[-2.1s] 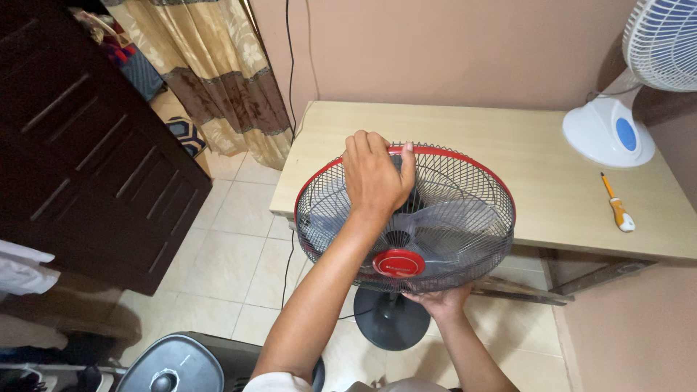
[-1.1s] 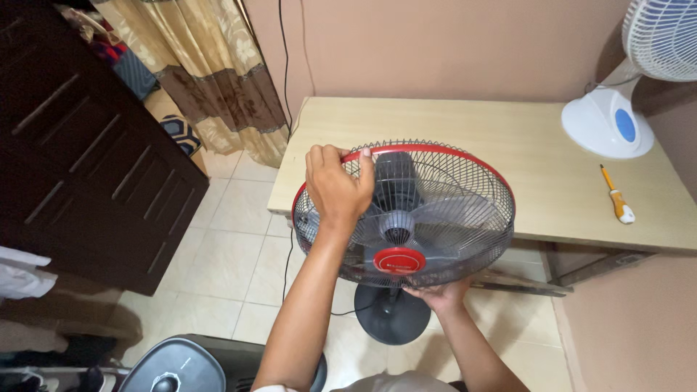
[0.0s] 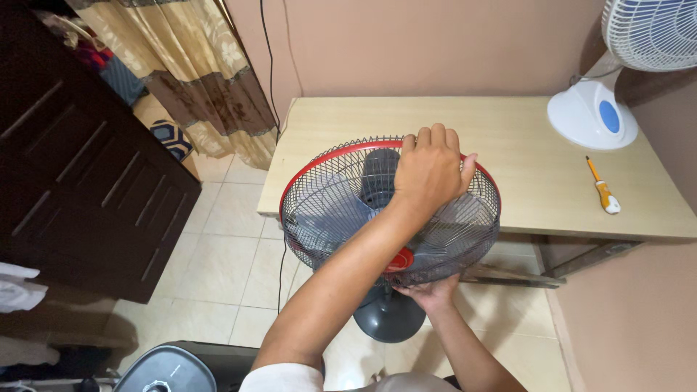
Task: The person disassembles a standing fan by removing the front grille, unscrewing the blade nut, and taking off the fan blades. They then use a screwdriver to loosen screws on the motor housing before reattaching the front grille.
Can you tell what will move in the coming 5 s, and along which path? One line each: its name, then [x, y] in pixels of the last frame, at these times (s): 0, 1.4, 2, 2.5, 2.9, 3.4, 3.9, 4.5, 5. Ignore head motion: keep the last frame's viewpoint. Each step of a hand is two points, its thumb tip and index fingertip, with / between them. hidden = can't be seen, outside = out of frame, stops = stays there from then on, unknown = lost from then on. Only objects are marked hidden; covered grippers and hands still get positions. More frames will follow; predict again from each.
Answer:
left hand: [475, 158]/[445, 146] [490, 178]/[470, 146] [509, 191]/[499, 177] [453, 176]/[406, 133] [340, 177]/[293, 168] [336, 179]/[290, 169] [292, 197]/[266, 184] [278, 218]/[277, 212] [280, 216]/[276, 214]
right hand: [463, 257]/[417, 248] [447, 263]/[403, 255] [437, 259]/[394, 250] [443, 258]/[400, 253] [445, 254]/[404, 245] [458, 237]/[452, 220] [491, 234]/[471, 213] [500, 217]/[483, 216] [503, 220]/[494, 218]

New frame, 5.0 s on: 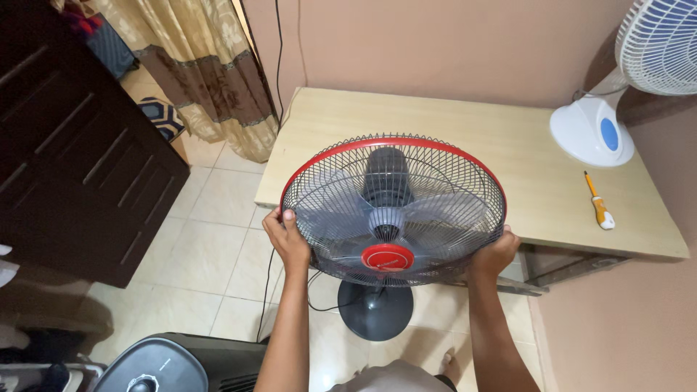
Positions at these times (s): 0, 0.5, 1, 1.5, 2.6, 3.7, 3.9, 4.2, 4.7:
red-rimmed front fan grille: [392, 215] [391, 215] [390, 213] [392, 214] [396, 217] [408, 246] [428, 280] [531, 368] outside
left hand: [288, 211]/[282, 209] [287, 210]/[281, 207] [287, 210]/[281, 208] [289, 208]/[283, 207] [481, 214]/[467, 153] [391, 246]/[344, 172] [394, 273]/[364, 227] [449, 360]/[431, 333] [559, 390]/[554, 362]
right hand: [510, 228]/[500, 226] [510, 204]/[504, 213] [496, 184]/[497, 180] [548, 238]/[532, 220] [442, 264]/[400, 255] [454, 269]/[464, 240] [520, 273]/[489, 260] [619, 344]/[559, 311] outside

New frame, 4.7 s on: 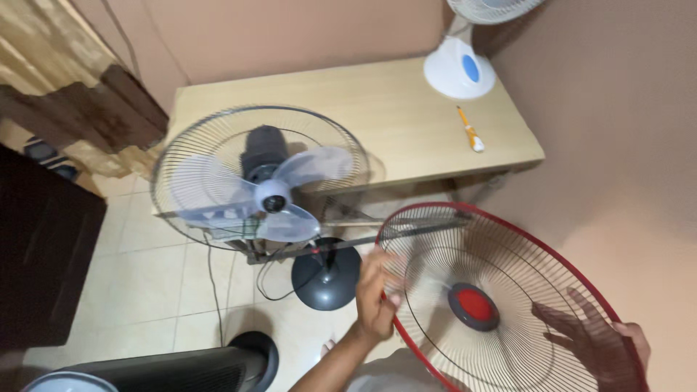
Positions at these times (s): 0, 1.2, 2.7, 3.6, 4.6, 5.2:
red-rimmed front fan grille: [501, 308] [479, 178] [395, 93] [387, 92] stops
translucent blue fan blades: [271, 194] [271, 194] [271, 194] [271, 194] [256, 201] [258, 197]
left hand: [397, 293]/[397, 273] [420, 249]/[398, 234] [402, 155]/[389, 158] [312, 265]/[316, 261] [252, 201]/[273, 209] [256, 197]/[270, 205]
right hand: [609, 322]/[572, 297] [562, 214]/[557, 197] [432, 144]/[433, 139] [367, 186]/[365, 181] [262, 218]/[284, 227] [277, 205]/[271, 223]

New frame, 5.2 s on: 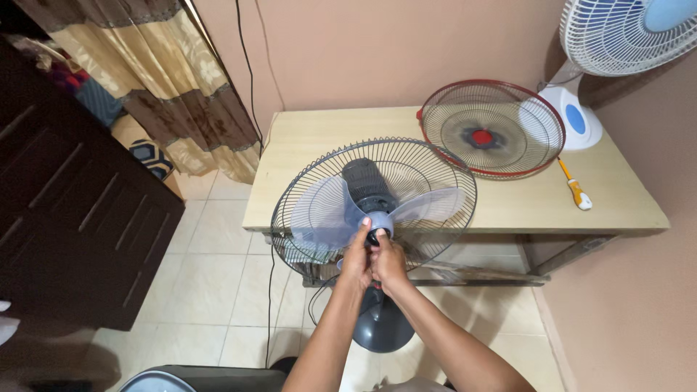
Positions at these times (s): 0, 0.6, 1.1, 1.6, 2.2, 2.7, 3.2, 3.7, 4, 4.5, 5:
left hand: [366, 221]/[374, 230] [367, 220]/[376, 231] [367, 221]/[371, 234] [360, 223]/[374, 233] [362, 224]/[371, 231] [364, 224]/[374, 228] [361, 225]/[378, 243] [360, 224]/[375, 232] [363, 224]/[373, 230] [364, 224]/[383, 227] [356, 226]/[364, 248]
right hand: [382, 232]/[372, 248] [375, 233]/[378, 248] [369, 233]/[378, 253] [375, 230]/[371, 250] [369, 233]/[371, 251] [377, 231]/[371, 251] [378, 227]/[369, 249] [366, 235]/[368, 252] [366, 235]/[375, 258] [379, 226]/[384, 244] [384, 227]/[368, 246]

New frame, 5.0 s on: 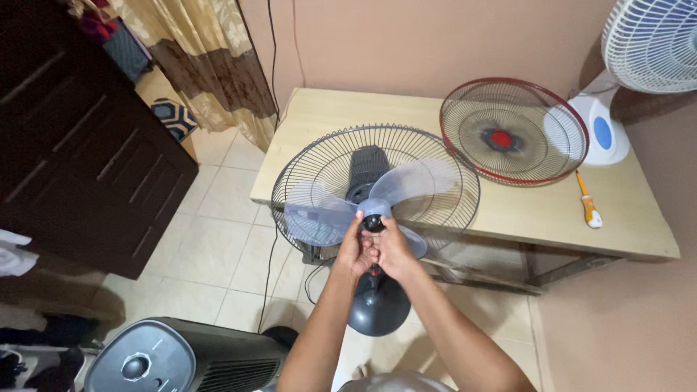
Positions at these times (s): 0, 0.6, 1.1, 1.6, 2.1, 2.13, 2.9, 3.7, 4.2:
left hand: [357, 211]/[362, 234] [363, 212]/[376, 224] [360, 211]/[376, 228] [364, 230]/[335, 212] [370, 208]/[366, 201] [370, 208]/[366, 202] [375, 208]/[371, 209] [361, 214]/[360, 212] [360, 215]/[358, 205]
right hand: [385, 215]/[366, 232] [367, 222]/[369, 241] [366, 225]/[373, 247] [368, 225]/[387, 232] [366, 228]/[392, 219] [367, 227]/[393, 218] [390, 220]/[391, 235] [406, 233]/[371, 244] [373, 253]/[381, 240]

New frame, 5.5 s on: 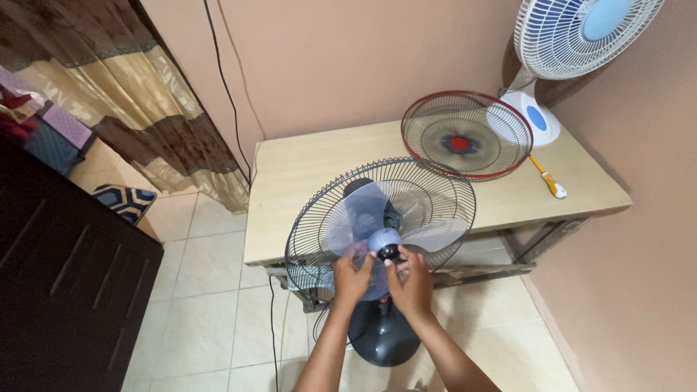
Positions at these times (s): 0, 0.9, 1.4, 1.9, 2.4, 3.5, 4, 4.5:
right hand: [387, 262]/[399, 247] [381, 279]/[390, 248] [387, 255]/[395, 256] [391, 252]/[403, 249] [391, 251]/[390, 256] [401, 250]/[383, 265] [378, 260]/[397, 246] [399, 249]/[385, 264]

